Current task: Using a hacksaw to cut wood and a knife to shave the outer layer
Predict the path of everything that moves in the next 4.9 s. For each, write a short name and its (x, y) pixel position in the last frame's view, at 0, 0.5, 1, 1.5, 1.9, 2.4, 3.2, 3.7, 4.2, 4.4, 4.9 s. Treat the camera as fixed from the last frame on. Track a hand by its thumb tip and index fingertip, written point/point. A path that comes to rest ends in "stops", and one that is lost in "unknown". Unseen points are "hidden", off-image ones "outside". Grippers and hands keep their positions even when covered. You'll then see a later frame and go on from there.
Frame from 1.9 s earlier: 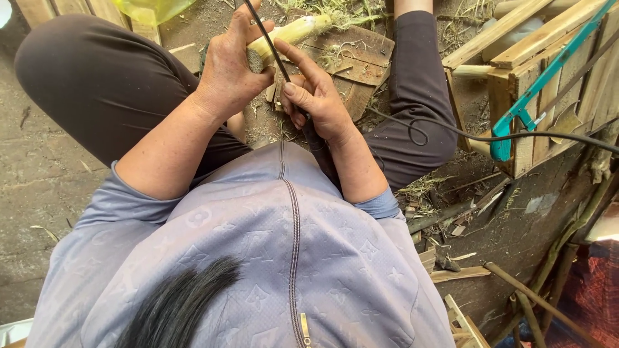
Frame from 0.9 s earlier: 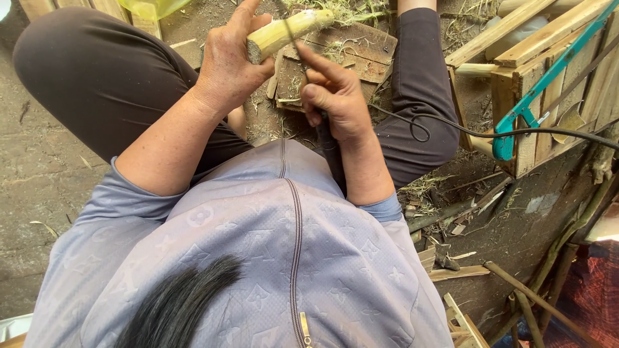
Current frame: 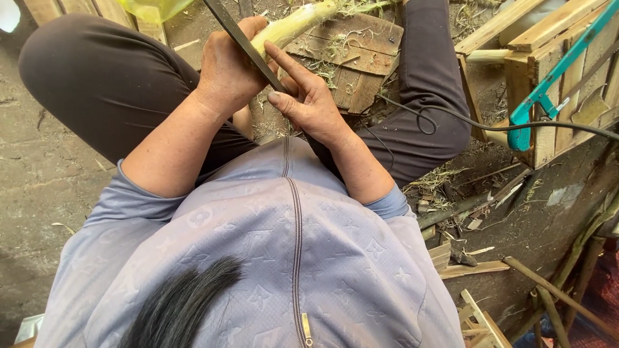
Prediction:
long dark knife: (274, 85) (276, 84) (275, 83) (278, 83) (282, 74) (289, 73) (408, 88) (342, 90) (287, 72) (308, 49) (311, 48)
left hand: (268, 57)/(261, 22) (266, 58)/(262, 23) (263, 58)/(260, 20) (275, 63)/(272, 12) (268, 68)/(270, 24) (265, 60)/(265, 25) (257, 54)/(258, 13) (261, 59)/(261, 12) (262, 57)/(263, 23) (261, 57)/(266, 18) (263, 53)/(268, 19)
right hand: (268, 100)/(269, 46) (268, 99)/(267, 47) (271, 96)/(266, 45) (271, 93)/(275, 36) (277, 82)/(275, 40) (278, 80)/(283, 32) (421, 50)/(443, 22) (330, 74)/(343, 36) (292, 88)/(291, 67) (309, 65)/(311, 58) (315, 65)/(315, 54)

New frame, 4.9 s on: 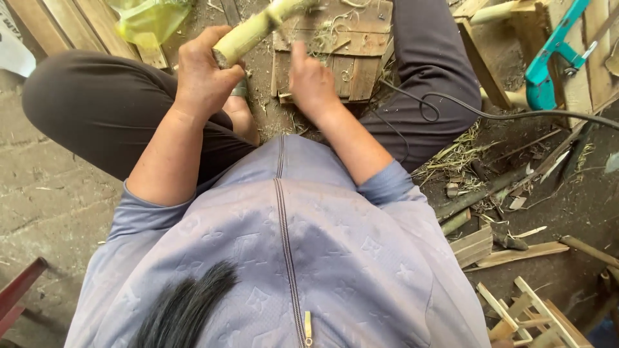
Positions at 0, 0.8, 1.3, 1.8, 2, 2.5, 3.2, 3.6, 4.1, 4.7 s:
short yellow-green bamboo stick: (259, 26) (251, 28) (261, 21) (311, 10) (342, 10) (340, 12) (338, 9) (332, 15) (324, 14) (333, 6)
long dark knife: (291, 48) (278, 81) (300, 49) (341, 49) (349, 49) (342, 42) (309, 55) (303, 53) (334, 38) (341, 39)
left hand: (236, 64)/(233, 31) (231, 63)/(230, 30) (235, 60)/(233, 28) (282, 37)/(283, 1) (310, 22)/outside (324, 17)/outside outside outside outside/(282, 7) outside
right hand: (299, 64)/(295, 53) (292, 87)/(290, 81) (309, 69)/(305, 57) (338, 63)/(344, 41) (347, 66)/(354, 46) (342, 60)/(345, 56) (330, 68)/(328, 57) (325, 66)/(320, 57) (341, 61)/(337, 43) (337, 62)/(337, 37)

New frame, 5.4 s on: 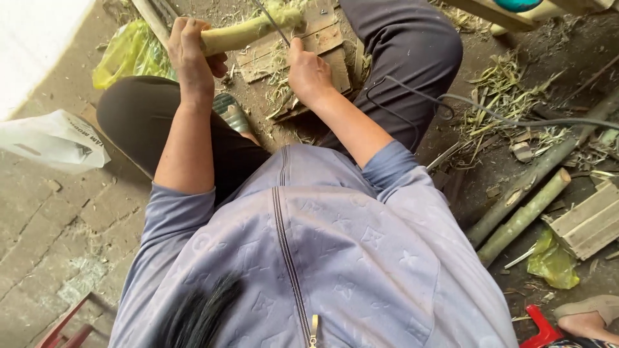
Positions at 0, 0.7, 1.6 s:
long dark knife: (288, 44) (262, 79) (260, 80)
left hand: (191, 29)/(206, 35) (187, 33)/(209, 46) (187, 33)/(209, 50)
right hand: (296, 58)/(292, 57) (282, 78)/(275, 71) (281, 95)/(271, 82)

